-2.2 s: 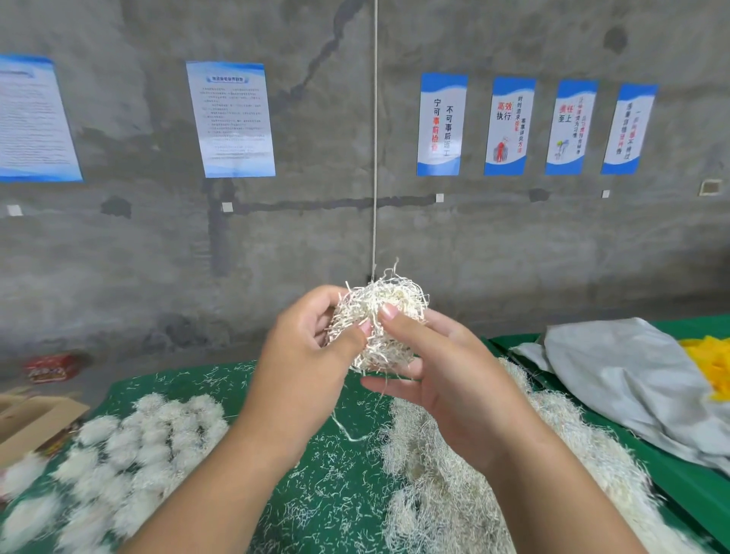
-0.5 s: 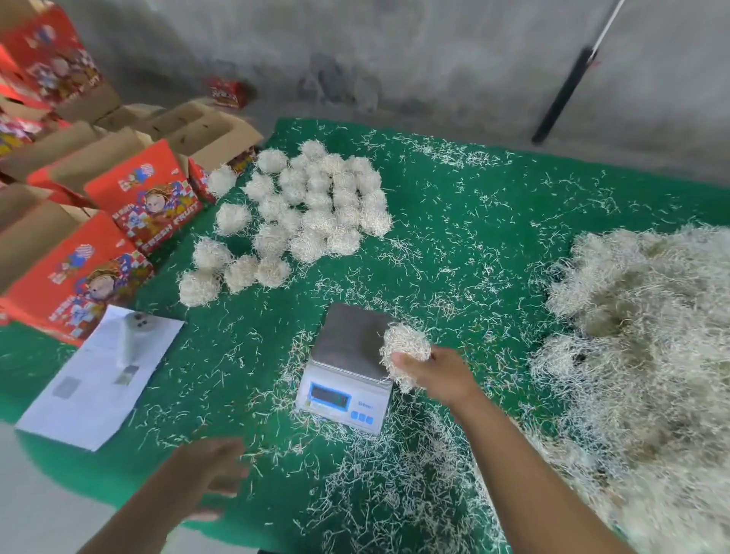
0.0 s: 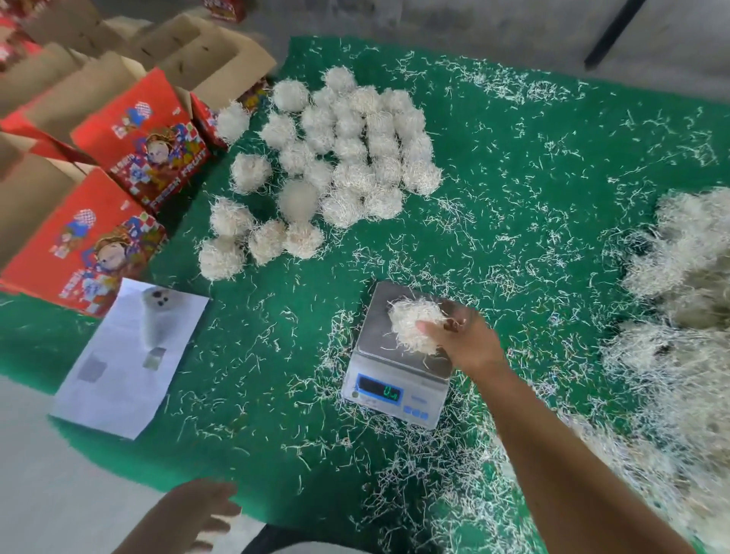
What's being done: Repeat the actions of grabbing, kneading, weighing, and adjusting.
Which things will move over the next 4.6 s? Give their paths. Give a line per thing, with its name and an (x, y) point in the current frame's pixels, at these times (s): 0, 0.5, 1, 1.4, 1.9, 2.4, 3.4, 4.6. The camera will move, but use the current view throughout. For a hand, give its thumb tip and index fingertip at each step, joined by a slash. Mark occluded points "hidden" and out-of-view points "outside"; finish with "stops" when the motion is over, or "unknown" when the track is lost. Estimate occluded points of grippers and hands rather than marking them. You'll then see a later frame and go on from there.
ball of white shredded paper: (416, 324) (420, 325) (420, 325) (420, 325) (405, 328) (388, 447) outside outside
left hand: (234, 505)/(229, 511) (295, 427)/(300, 437) (279, 475)/(285, 480) (261, 498)/(267, 501) (245, 498)/(249, 499) (372, 392)/(385, 383) outside unknown
right hand: (417, 319)/(448, 310) (546, 443)/(579, 431) (536, 453)/(565, 431) (518, 429)/(549, 406) (396, 344)/(404, 309) (384, 406)/(363, 424) outside unknown

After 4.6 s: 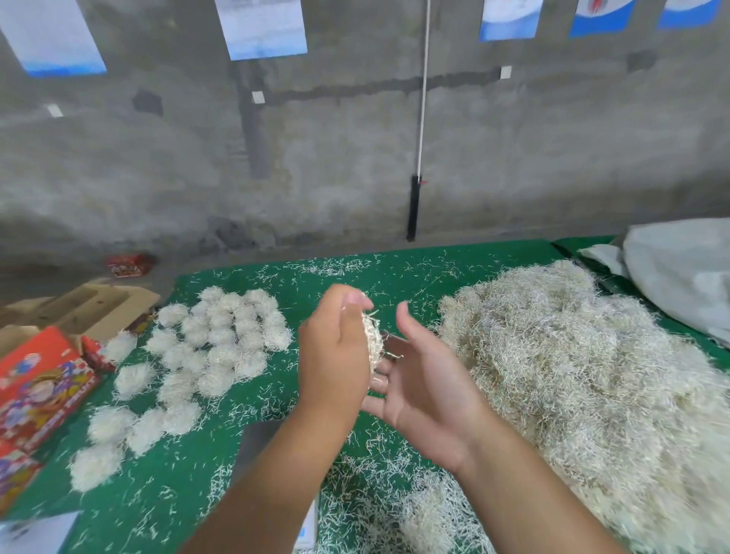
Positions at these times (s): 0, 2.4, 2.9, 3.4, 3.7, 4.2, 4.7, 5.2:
ball of white shredded paper: (367, 340) hidden (157, 396) stops
wad of white shredded paper: (431, 514) hidden hidden hidden (409, 462) (424, 464) (432, 464) (382, 472)

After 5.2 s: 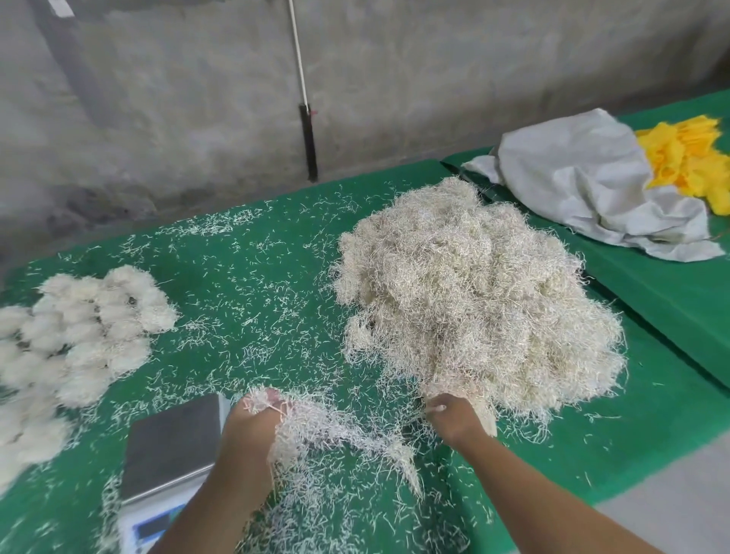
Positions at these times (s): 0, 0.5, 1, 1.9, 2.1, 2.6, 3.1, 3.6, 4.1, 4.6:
wad of white shredded paper: (291, 428) (278, 450) (305, 467) (347, 443) (353, 442) (254, 406) (265, 413) (265, 430) (263, 421) (259, 381)
loose tuft of white shredded paper: (462, 400) (462, 407) (456, 417) (378, 475) (382, 478) (437, 392) (439, 419) (451, 438) stops
left hand: (272, 432)/(271, 412) (266, 452)/(276, 440) (308, 453)/(282, 429) (334, 463)/(331, 419) (349, 459)/(353, 425) (254, 397)/(240, 386) (260, 400)/(241, 361) (253, 419)/(253, 392) (255, 408)/(234, 371) (248, 354)/(211, 317)
right hand: (430, 414)/(429, 407) (444, 457)/(442, 408) (433, 456)/(445, 411) (370, 461)/(353, 417) (372, 471)/(338, 427) (457, 408)/(453, 397) (426, 442)/(426, 390) (401, 481)/(389, 487) (372, 521)/(356, 495) (305, 376)/(296, 382)

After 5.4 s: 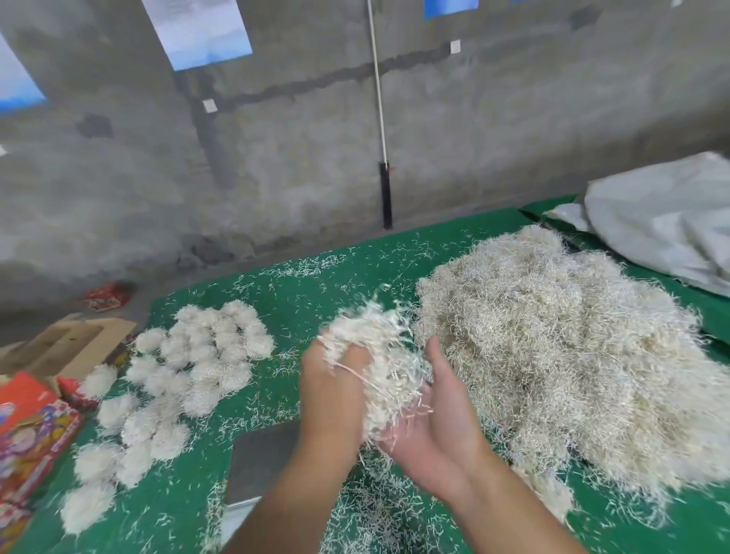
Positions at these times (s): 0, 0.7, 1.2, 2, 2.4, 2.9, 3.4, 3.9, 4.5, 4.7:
wad of white shredded paper: (379, 366) (412, 400) (363, 455) (255, 483) (248, 448) (259, 453) (259, 453) (259, 453) (280, 451) (284, 461)
left hand: (363, 346)/(348, 327) (359, 379)/(410, 398) (330, 400)/(342, 424) (262, 475)/(256, 448) (237, 454)/(229, 439) (180, 499)/(185, 489) (146, 528)/(151, 518) (163, 516)/(165, 509) (292, 474)/(284, 423) (265, 476)/(284, 451)
right hand: (426, 337)/(367, 355) (414, 347)/(396, 329) (343, 429)/(334, 443) (262, 424)/(275, 447) (248, 460)/(261, 433) (312, 478)/(306, 465) (323, 496)/(319, 493) (336, 505)/(334, 501) outside outside

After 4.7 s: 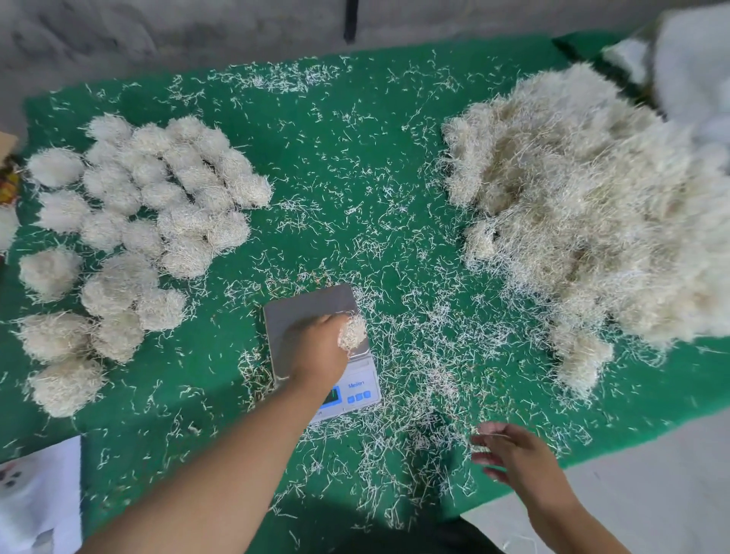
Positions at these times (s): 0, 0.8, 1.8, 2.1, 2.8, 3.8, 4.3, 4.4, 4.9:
wad of white shredded paper: (346, 332) (287, 386) (288, 368) (289, 366) (345, 356) (448, 344) (429, 345) (436, 347) (438, 359)
left hand: (327, 348)/(344, 322) (294, 362)/(305, 357) (294, 409)/(257, 333) (313, 390)/(279, 324) (352, 344)/(350, 343) (513, 358)/(461, 298) (451, 303)/(436, 338) (445, 300)/(439, 339) (424, 331)/(451, 287)
right hand: (485, 440)/(479, 437) (317, 376)/(321, 394) (543, 304)/(539, 296) (591, 318)/(583, 314) (435, 324)/(418, 279) (434, 333)/(440, 321) (439, 304)/(394, 330) (440, 300)/(395, 324) (417, 313)/(386, 339)

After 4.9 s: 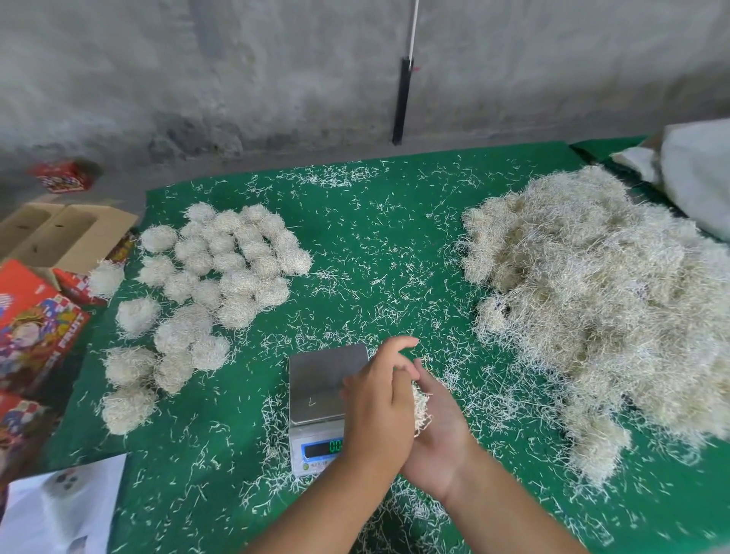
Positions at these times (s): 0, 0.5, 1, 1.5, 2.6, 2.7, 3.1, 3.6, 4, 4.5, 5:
wad of white shredded paper: (415, 406) (424, 411) (400, 387) (353, 401) (320, 382) (320, 382) (320, 382) (320, 382) (320, 382) (331, 382) (208, 399)
left hand: (394, 373)/(417, 341) (406, 378)/(427, 361) (419, 376)/(412, 356) (332, 357)/(338, 354) (273, 384)/(273, 386) (263, 399)/(267, 393) (253, 417)/(257, 410) (259, 419)/(265, 412) (304, 401)/(274, 379) (337, 395)/(334, 363) (213, 410)/(203, 383)
right hand: (396, 362)/(370, 381) (408, 362)/(377, 365) (407, 346)/(368, 367) (345, 394)/(356, 395) (404, 421)/(397, 423) (401, 419)/(395, 421) (392, 424)/(384, 424) (402, 435)/(394, 435) (413, 443)/(404, 443) (442, 481)/(435, 474) (418, 464)/(410, 460)

